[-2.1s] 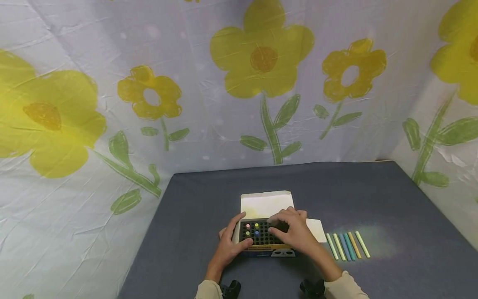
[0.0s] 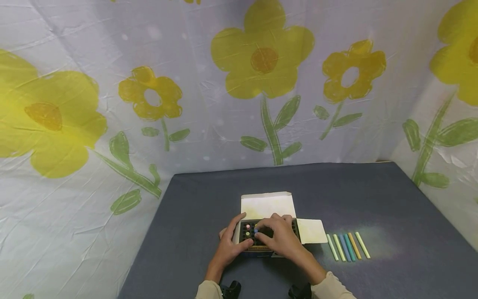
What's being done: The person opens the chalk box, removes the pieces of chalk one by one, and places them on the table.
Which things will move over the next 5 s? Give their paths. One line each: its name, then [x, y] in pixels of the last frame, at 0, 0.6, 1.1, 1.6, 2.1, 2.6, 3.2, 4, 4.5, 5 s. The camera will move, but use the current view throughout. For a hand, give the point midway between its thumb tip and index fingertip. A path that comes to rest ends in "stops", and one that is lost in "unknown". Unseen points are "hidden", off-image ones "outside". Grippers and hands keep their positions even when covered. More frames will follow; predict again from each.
dark blue chalk stick: [256, 232] [257, 226] [265, 224] [278, 225] [293, 226] [317, 228] [347, 234] [371, 246] stops
right hand: [250, 232] [251, 225] [262, 214] [273, 213] [289, 213] [309, 214] [338, 219] [357, 232] [357, 229] [337, 214]

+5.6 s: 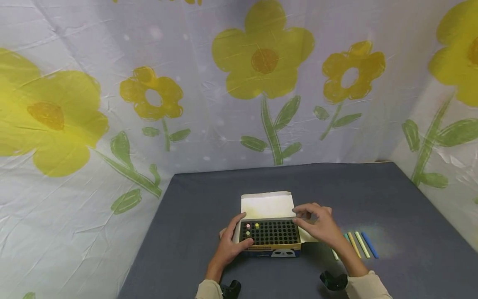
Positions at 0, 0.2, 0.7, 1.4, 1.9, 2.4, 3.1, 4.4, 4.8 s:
yellow chalk stick: [257, 226] [257, 226] [257, 226] [257, 226] [257, 225] [255, 223] [261, 218] [311, 226] [331, 228]
right hand: [289, 216] [273, 220] [253, 224] [252, 226] [252, 225] [250, 222] [255, 212] [305, 214] [323, 216]

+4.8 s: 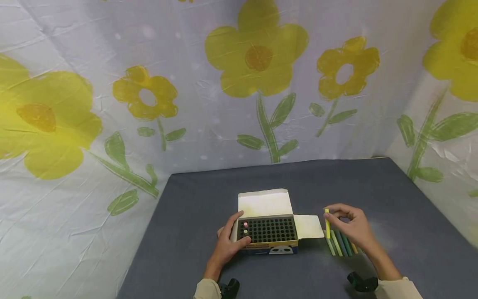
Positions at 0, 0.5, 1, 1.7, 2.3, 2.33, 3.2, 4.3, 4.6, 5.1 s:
yellow chalk stick: [327, 224] [352, 229] [369, 234] [374, 239] stops
right hand: [320, 213] [345, 215] [358, 222] [362, 226] [359, 224] [358, 223] [303, 211] [247, 230] [242, 230] [242, 231]

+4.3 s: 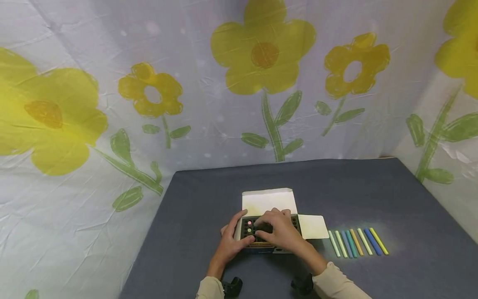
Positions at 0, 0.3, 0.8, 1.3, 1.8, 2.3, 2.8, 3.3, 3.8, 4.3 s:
lime green chalk stick: [249, 231] [249, 231] [249, 231] [249, 229] [248, 228] [250, 223] [261, 222] [278, 224] [295, 226] [311, 227]
right hand: [250, 229] [245, 229] [245, 230] [244, 229] [243, 228] [244, 221] [256, 213] [272, 214] [289, 214] [303, 215]

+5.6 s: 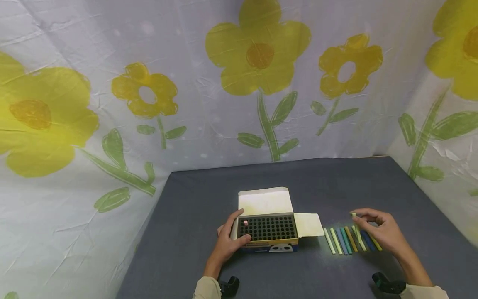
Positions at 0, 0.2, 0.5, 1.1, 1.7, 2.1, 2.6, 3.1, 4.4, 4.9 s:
lime green chalk stick: [357, 228] [367, 229] [378, 233] [378, 236] stops
right hand: [347, 215] [356, 216] [364, 220] [364, 223] [364, 221] [354, 210] [326, 209] [296, 213] [247, 225] [242, 225]

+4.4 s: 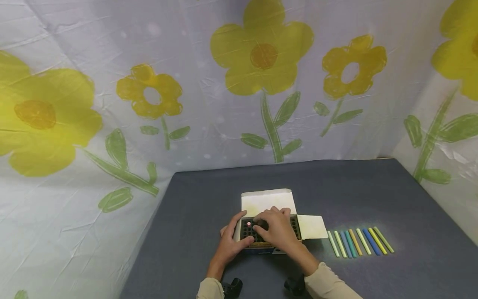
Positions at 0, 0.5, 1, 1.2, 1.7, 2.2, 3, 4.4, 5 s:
pink chalk stick: [249, 224] [249, 224] [248, 222] [248, 221] [248, 217] [258, 216] [284, 220] [359, 226] [383, 233]
right hand: [249, 223] [244, 224] [243, 222] [243, 220] [242, 216] [252, 211] [277, 210] [349, 214] [373, 219]

